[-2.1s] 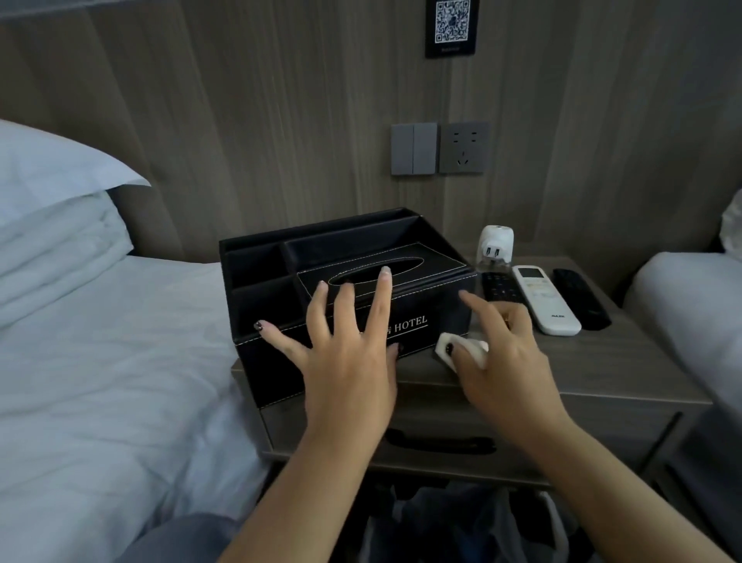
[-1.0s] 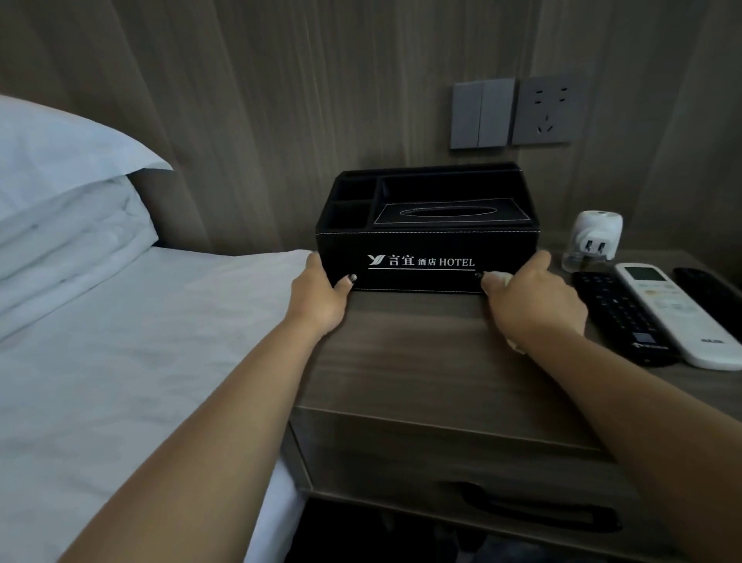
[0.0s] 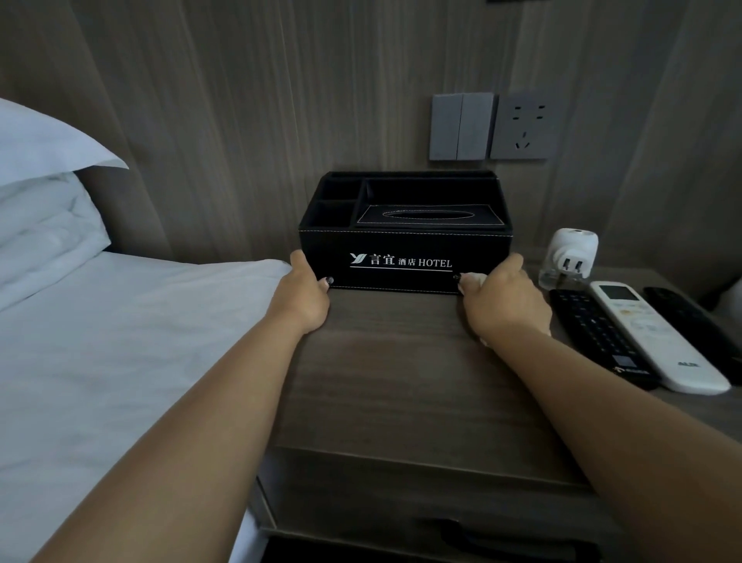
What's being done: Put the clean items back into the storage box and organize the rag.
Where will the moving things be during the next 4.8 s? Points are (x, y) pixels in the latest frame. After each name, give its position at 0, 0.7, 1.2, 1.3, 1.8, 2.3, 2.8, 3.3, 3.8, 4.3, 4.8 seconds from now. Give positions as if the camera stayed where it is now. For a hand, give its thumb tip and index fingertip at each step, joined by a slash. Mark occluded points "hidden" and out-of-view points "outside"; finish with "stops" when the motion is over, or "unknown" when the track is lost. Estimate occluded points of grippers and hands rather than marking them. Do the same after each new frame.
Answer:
cream polka-dot rag: (473, 290) (560, 406) (625, 471) (602, 473) (550, 494) (550, 430) (630, 511) (688, 493) outside (724, 394) outside
long black remote control: (601, 337) (601, 337) (601, 337) (601, 337) (601, 337) (601, 337) (601, 337) (601, 337) (572, 330) (548, 325) (548, 329)
left hand: (322, 278)/(306, 265) (526, 429)/(495, 353) (576, 463)/(596, 461) (562, 457)/(594, 466) (613, 470)/(540, 403) (558, 419)/(550, 423) (634, 500)/(678, 460) (677, 394)/(685, 422) (663, 313)/(592, 284) (580, 338)/(527, 296) (677, 338)/(652, 329)
right hand: (470, 271)/(501, 271) (610, 365)/(623, 374) outside (736, 413)/outside (677, 440)/(694, 423) (646, 446)/(677, 441) (738, 501)/(723, 475) outside/(740, 453) outside outside outside

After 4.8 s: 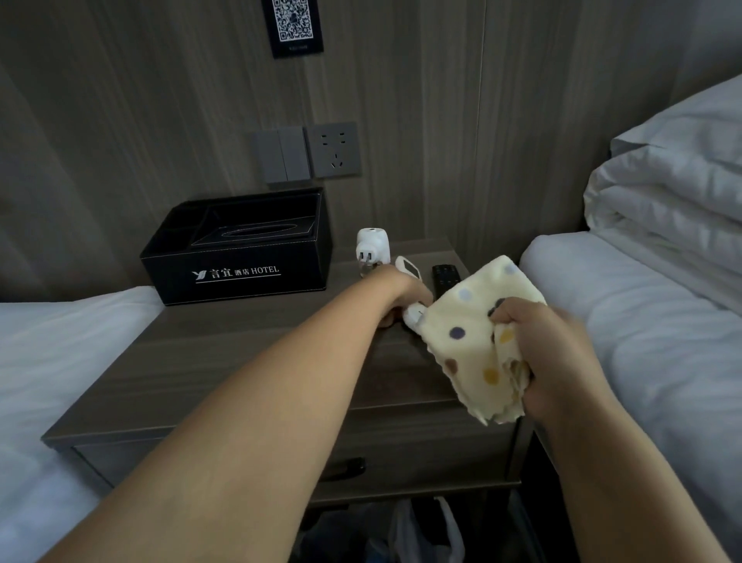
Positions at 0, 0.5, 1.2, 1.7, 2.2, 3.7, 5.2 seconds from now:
cream polka-dot rag: (481, 337) (400, 351) (417, 361) stops
white remote control: (412, 293) (289, 296) (188, 280) (143, 160) (167, 191) (180, 199) (180, 199)
long black remote control: (350, 309) (348, 312) (348, 312) (348, 312) (348, 312) (348, 312) (496, 307)
short black remote control: (446, 279) (446, 279) (446, 279) (446, 279) (446, 279) (446, 279) (447, 304)
left hand: (428, 301)/(410, 297) (310, 297)/(301, 286) (212, 293)/(189, 275) (149, 260)/(125, 244) (168, 269)/(157, 254) (326, 309)/(309, 280) (474, 291)/(448, 290)
right hand: (491, 308)/(495, 295) (391, 323)/(396, 311) (194, 233)/(216, 196) (151, 142)/(144, 96) (177, 177)/(156, 147) (358, 321)/(325, 316) (514, 271)/(526, 253)

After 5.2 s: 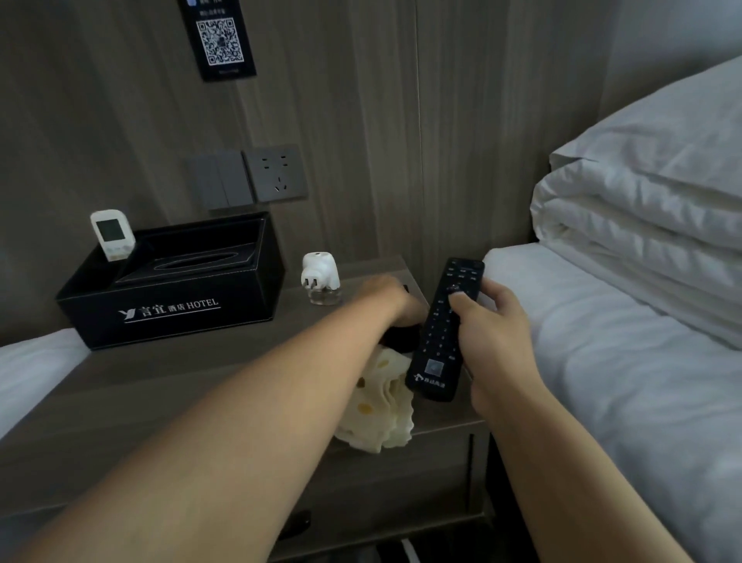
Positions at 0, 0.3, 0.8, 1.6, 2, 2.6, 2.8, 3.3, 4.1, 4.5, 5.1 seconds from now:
long black remote control: (445, 329) (436, 331) (311, 377) (93, 183) (104, 219) (105, 230) stops
short black remote control: (402, 325) (362, 249) (185, 320) (126, 336) (88, 318) (66, 302) (54, 297) (87, 198) (104, 263) (101, 266) (91, 263)
left hand: (424, 312)/(398, 312) (377, 272)/(363, 257) (178, 356)/(157, 321) (49, 318)/(79, 319) (65, 312)/(30, 309) (58, 308)/outside (55, 311)/outside (80, 300)/(19, 294) (117, 317)/(69, 302) (123, 315)/(79, 293) (154, 317)/(120, 285)
right hand: (455, 291)/(467, 272) (432, 286)/(436, 267) (260, 344)/(249, 291) (55, 178)/(61, 121) (77, 228)/(76, 177) (92, 211)/(97, 206) (50, 211)/(56, 220) (52, 181)/(56, 146) (74, 244)/(70, 227) (77, 245)/(78, 230) (258, 226)/(272, 222)

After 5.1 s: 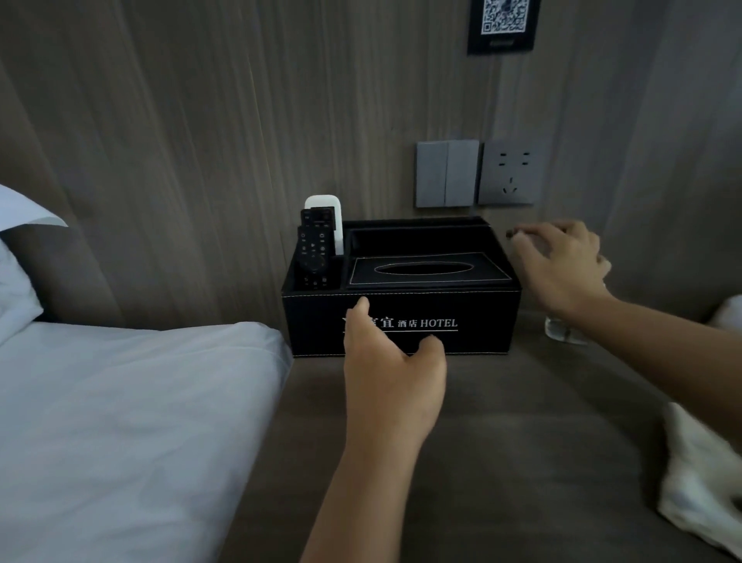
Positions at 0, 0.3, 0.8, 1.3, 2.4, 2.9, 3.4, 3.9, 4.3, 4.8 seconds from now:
white plug-in charger: (566, 325) (589, 320) (574, 139) (345, 181) (353, 210) (374, 209) stops
left hand: (429, 341)/(368, 291) (456, 350)/(392, 294) (418, 338)/(354, 290) (358, 343)/(318, 292) (362, 337)/(325, 286) (361, 335)/(327, 285) (362, 338)/(329, 287) (374, 342)/(340, 291) (456, 389)/(415, 316) outside
right hand: (514, 235)/(514, 232) (541, 294)/(543, 278) (532, 137)/(575, 115) (346, 179)/(368, 159) (360, 193)/(366, 206) (293, 228)/(286, 231) (311, 205)/(302, 199) (333, 195)/(322, 191) (538, 303)/(525, 302) outside

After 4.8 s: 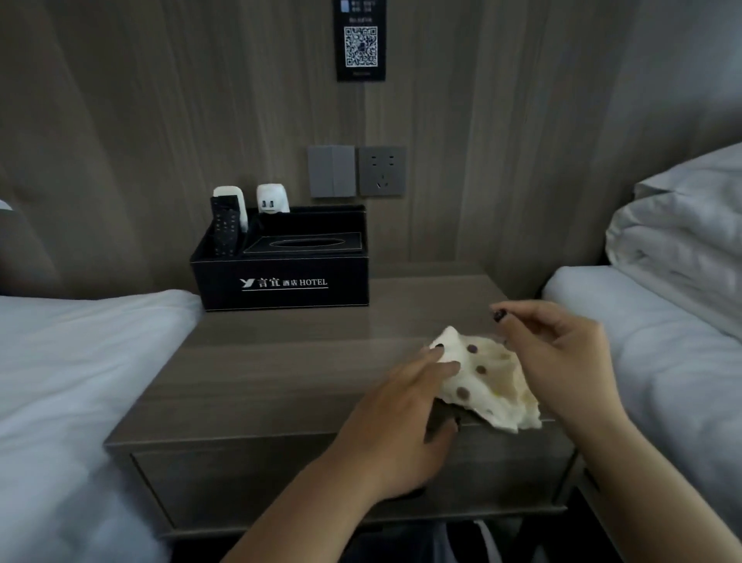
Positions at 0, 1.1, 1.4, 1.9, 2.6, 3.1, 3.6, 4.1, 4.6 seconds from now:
cream polka-dot rag: (487, 378) (384, 370) (359, 380) (367, 381) (385, 313) (388, 346) (351, 353) (389, 377) (400, 374)
left hand: (457, 416)/(461, 353) (346, 333)/(358, 316) (297, 337)/(325, 343) (275, 322)/(314, 313) (332, 299)/(363, 303) (348, 322)/(345, 292) (242, 320)/(254, 293) (291, 362)/(269, 328) (382, 440)/(359, 364)
right hand: (502, 317)/(491, 307) (399, 339)/(409, 305) (382, 331)/(371, 325) (397, 330)/(405, 322) (375, 361)/(416, 280) (421, 355)/(425, 355) (448, 367)/(442, 357) (453, 377)/(463, 363) (485, 347)/(485, 360)

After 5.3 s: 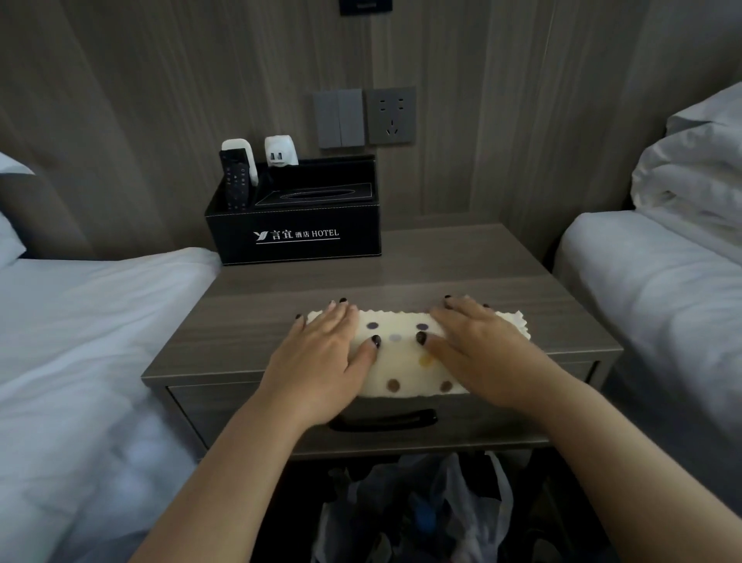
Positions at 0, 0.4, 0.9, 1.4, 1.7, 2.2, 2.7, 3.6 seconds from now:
cream polka-dot rag: (408, 352) (394, 341) (396, 343) (362, 343) (369, 347) (411, 137) outside outside
left hand: (372, 335)/(355, 295) (376, 320)/(372, 274) (418, 384)/(384, 273) (345, 375)/(345, 309) (294, 377)/(324, 345) (310, 119)/(304, 128) outside outside
right hand: (423, 334)/(428, 311) (466, 314)/(461, 305) (481, 303)/(480, 302) (403, 391)/(383, 324) (461, 364)/(434, 342) (524, 84)/(558, 65) outside outside

